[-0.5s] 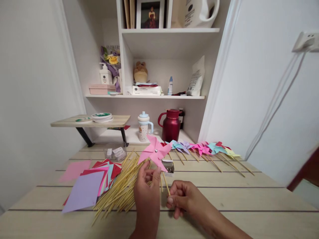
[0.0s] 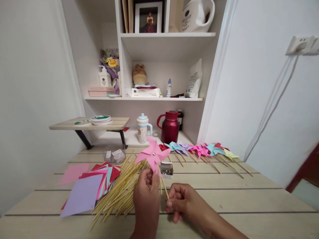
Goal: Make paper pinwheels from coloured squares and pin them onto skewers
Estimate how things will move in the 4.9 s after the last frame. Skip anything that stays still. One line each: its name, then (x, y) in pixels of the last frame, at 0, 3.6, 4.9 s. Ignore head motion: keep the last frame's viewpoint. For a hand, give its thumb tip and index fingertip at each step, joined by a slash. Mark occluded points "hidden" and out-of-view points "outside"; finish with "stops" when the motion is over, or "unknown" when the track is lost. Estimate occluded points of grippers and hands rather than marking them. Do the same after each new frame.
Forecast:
light pink paper pinwheel on a skewer: (154, 155) (231, 150) (232, 156)
right hand: (166, 206)/(170, 202) (255, 161)/(252, 167) (182, 180)/(179, 183)

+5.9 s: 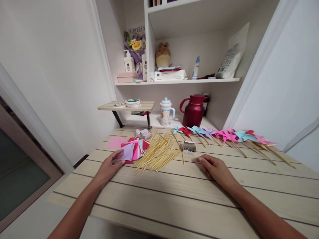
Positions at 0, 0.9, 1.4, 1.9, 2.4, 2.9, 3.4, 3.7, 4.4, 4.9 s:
lilac paper square: (127, 153) (129, 148) (127, 148) (122, 151) (114, 156) (113, 156) (114, 155) (115, 155) (169, 151) (197, 161)
red paper square: (135, 150) (136, 147) (135, 146) (130, 153) (127, 154) (127, 154) (127, 154) (126, 150) (127, 154) (127, 154)
left hand: (125, 159)/(124, 151) (134, 147)/(127, 142) (133, 147)/(125, 140) (122, 146)/(122, 143) (114, 152)/(111, 149) (113, 162)/(108, 154) unknown
right hand: (198, 159)/(197, 164) (197, 162)/(197, 166) (196, 164)/(200, 172) (196, 165)/(201, 173) (197, 167)/(202, 175) (198, 169)/(201, 176) (198, 170)/(200, 176) (199, 171)/(199, 176) (208, 150)/(190, 154) (211, 155)/(209, 145)

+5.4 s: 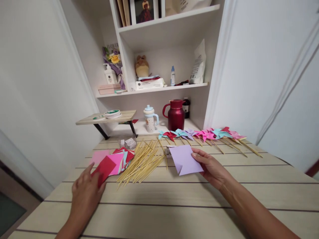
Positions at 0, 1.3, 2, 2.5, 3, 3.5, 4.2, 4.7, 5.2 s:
lilac paper square: (185, 160) (184, 163) (186, 162) (185, 155) (180, 160) (177, 161) (177, 160) (173, 158) (172, 158)
red paper square: (104, 169) (116, 156) (118, 150) (118, 153) stops
left hand: (103, 179)/(101, 173) (117, 166)/(119, 167) (130, 158)/(133, 154) (164, 149)/(165, 148) (181, 164)/(179, 163) (176, 160)/(177, 168) (174, 158)/(176, 158) (170, 157)/(172, 159) (161, 152)/(168, 149)
right hand: (190, 155)/(189, 149) (188, 155)/(186, 153) (189, 153)/(188, 148) (195, 148)/(198, 141) (188, 151)/(191, 145) (184, 157)/(183, 154) (184, 158)/(184, 156) (184, 157)/(184, 150) (183, 159)/(184, 151)

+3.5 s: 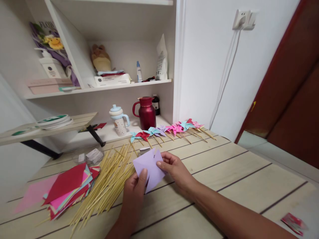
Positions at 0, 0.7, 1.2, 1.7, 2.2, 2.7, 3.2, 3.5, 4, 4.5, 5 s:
lilac paper square: (150, 169) (151, 169) (146, 167) (145, 166) (147, 165) (146, 165) (151, 170) (149, 172) (143, 170) (143, 168) (147, 166)
left hand: (149, 170)/(151, 177) (146, 168)/(149, 166) (141, 167)/(145, 167) (130, 163)/(140, 157) (138, 168)/(143, 184) (138, 165)/(144, 168) (146, 169)/(147, 178) (147, 170)/(147, 175) (141, 167)/(140, 159) (140, 167)/(142, 163) (144, 168)/(150, 171)
right hand: (157, 163)/(156, 159) (158, 164)/(157, 160) (157, 163)/(156, 154) (157, 165)/(157, 154) (158, 164)/(159, 154) (158, 163)/(157, 157) (159, 163)/(157, 151) (159, 164)/(156, 151) (156, 173)/(151, 166) (152, 186)/(146, 186) (153, 172)/(154, 175)

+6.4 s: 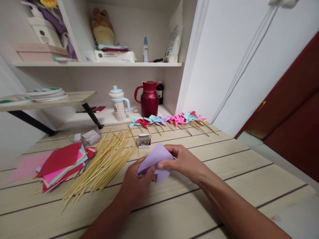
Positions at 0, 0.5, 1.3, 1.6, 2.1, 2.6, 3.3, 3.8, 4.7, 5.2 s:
lilac paper square: (157, 163) (160, 151) (156, 159) (156, 159) (154, 159) (154, 160) (154, 160) (151, 164) stops
left hand: (158, 167)/(157, 175) (145, 154)/(145, 144) (156, 160)/(157, 153) (155, 158)/(157, 153) (148, 155)/(153, 163) (148, 157)/(150, 169) (148, 157)/(151, 150) (147, 157)/(150, 154) (150, 157)/(152, 151) (149, 157)/(153, 156)
right hand: (158, 165)/(156, 161) (163, 144)/(159, 143) (157, 151)/(154, 150) (155, 153)/(153, 151) (155, 151)/(152, 151) (156, 151)/(151, 150) (152, 158)/(150, 155) (153, 156)/(146, 157) (153, 157)/(150, 159) (152, 158)/(150, 158)

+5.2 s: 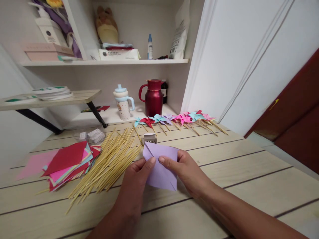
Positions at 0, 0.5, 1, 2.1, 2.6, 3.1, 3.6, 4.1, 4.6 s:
lilac paper square: (160, 166) (159, 166) (148, 161) (149, 162) (148, 161) (154, 162) (156, 162) stops
left hand: (157, 157)/(160, 156) (158, 160)/(158, 160) (145, 154)/(148, 152) (147, 156)/(151, 154) (148, 155)/(152, 155) (153, 158)/(156, 163) (156, 160)/(157, 168) (157, 160)/(158, 170) (157, 162)/(159, 165)
right hand: (160, 158)/(157, 158) (159, 160)/(160, 159) (158, 164)/(159, 145) (154, 172)/(153, 165) (153, 174)/(153, 174) (156, 169)/(162, 171) stops

